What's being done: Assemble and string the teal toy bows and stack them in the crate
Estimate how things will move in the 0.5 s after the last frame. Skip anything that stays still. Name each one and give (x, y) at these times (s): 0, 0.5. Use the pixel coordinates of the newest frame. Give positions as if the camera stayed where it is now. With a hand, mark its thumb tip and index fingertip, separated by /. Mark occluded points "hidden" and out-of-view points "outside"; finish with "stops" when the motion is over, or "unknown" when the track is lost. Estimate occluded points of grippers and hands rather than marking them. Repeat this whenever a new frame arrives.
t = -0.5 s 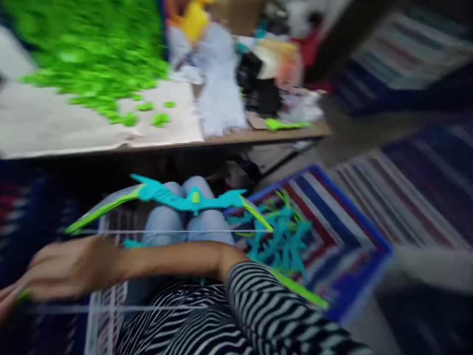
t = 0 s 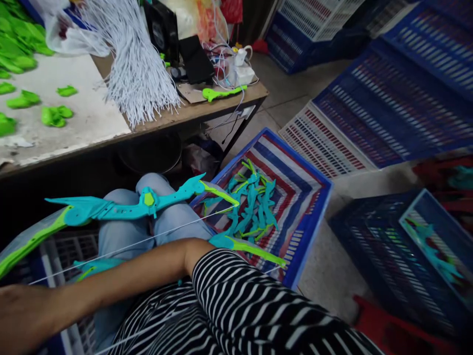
teal and green toy bow: (173, 271) (176, 258)

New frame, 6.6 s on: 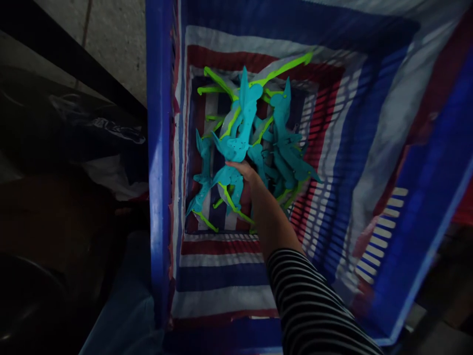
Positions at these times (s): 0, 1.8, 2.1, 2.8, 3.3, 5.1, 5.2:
teal and green toy bow: (236, 146) outside outside outside outside outside outside
bunch of teal toy bows: (231, 177) hidden hidden outside outside outside outside

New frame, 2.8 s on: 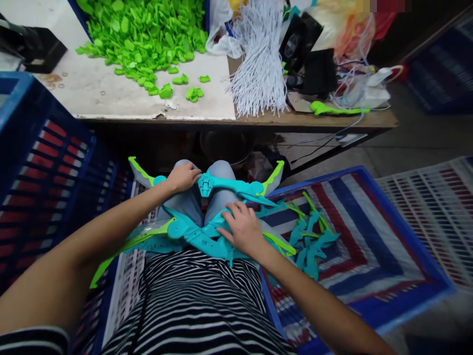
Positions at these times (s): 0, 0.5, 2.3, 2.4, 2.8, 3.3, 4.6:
teal and green toy bow: (205, 184) (207, 178) (210, 179) (211, 175) (206, 175) stops
bunch of teal toy bows: (218, 242) (219, 237) (214, 232) stops
small green plastic cap: hidden hidden hidden hidden (189, 92) (182, 89) (205, 173)
left hand: (200, 175)/(202, 171) (197, 184)/(198, 177) (210, 176)/(205, 163) (211, 176)/(208, 163) (206, 173)/(206, 160) (209, 174)/(208, 160) (208, 159)/(208, 169)
right hand: (218, 226)/(221, 213) (211, 232)/(212, 215) (186, 216)/(178, 212) (198, 153)/(193, 151) (189, 92)/(191, 92) (180, 89)/(181, 93) (203, 178)/(201, 174)

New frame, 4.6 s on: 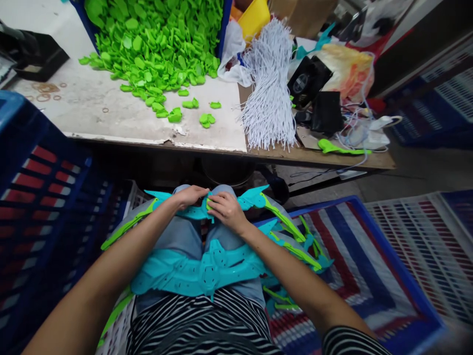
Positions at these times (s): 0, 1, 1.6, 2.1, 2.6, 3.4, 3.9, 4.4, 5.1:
teal and green toy bow: (209, 207) (211, 206) (212, 204) (214, 203) (210, 205) (215, 206) (215, 206) (217, 205) (222, 208)
small green plastic cap: (215, 105) (215, 105) (215, 105) (218, 103) (229, 136) (217, 200) (216, 206) hidden hidden
left hand: (213, 189)/(212, 198) (212, 202)/(212, 192) (215, 219)/(216, 200) (215, 228)/(219, 200) (214, 209)/(213, 206) (222, 189)/(208, 200) (220, 205)/(212, 203) (214, 210)/(216, 198) (238, 232)/(244, 222)
right hand: (207, 210)/(204, 204) (214, 128)/(210, 125) (222, 125)/(223, 119) (216, 105)/(213, 103) (229, 134)/(228, 131) (215, 202)/(210, 193) (214, 211)/(215, 198) (216, 222)/(218, 198) (300, 143)/(294, 139)

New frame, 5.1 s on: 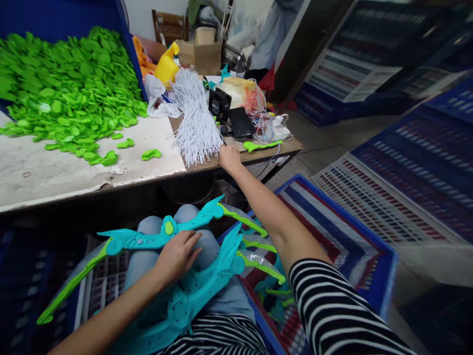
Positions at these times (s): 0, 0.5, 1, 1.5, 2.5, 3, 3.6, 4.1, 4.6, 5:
teal and green toy bow: (169, 230) (169, 230) (169, 230) (169, 230) (170, 231) (194, 226) (169, 229) (188, 219) (183, 219) (184, 220)
white bow string: (223, 143) (252, 203) (264, 191) (254, 189) (250, 186) (243, 229) (178, 266) (150, 263) (146, 259) (149, 259)
left hand: (198, 246)/(203, 233) (222, 265)/(223, 261) (261, 244)/(257, 240) (262, 245)/(261, 241) (269, 245)/(263, 242) (246, 230)/(239, 228) (91, 283)/(95, 274) (45, 285)/(60, 283) (20, 286)/(33, 285) (17, 285)/(30, 283)
right hand: (225, 151)/(222, 149) (286, 286)/(270, 269) (285, 238)/(284, 236) (268, 240)/(266, 241) (260, 238)/(256, 238) (261, 236)/(265, 220) (230, 218)/(228, 207) (158, 237)/(148, 230) (157, 237)/(152, 231) (158, 237)/(153, 231)

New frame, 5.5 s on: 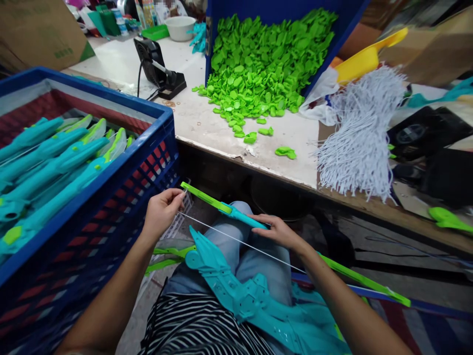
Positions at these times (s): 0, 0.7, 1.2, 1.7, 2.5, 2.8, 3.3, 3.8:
teal and green toy bow: (277, 234) (279, 236) (269, 236) (261, 236) (265, 239) (269, 239) stops
white bow string: (255, 248) (255, 247) (206, 241) (194, 240) (184, 228) (169, 214) (277, 297) (187, 226)
left hand: (186, 194)/(186, 197) (191, 190)/(186, 183) (186, 211)/(184, 203) (184, 213)/(183, 205) (180, 205)/(188, 207) (173, 208)/(172, 209) stops
right hand: (252, 229)/(244, 217) (251, 230)/(244, 217) (195, 206)/(190, 201) (181, 207)/(182, 211) (184, 201)/(183, 206) (178, 216)/(174, 219) (177, 201)/(173, 206) (175, 207)/(171, 210)

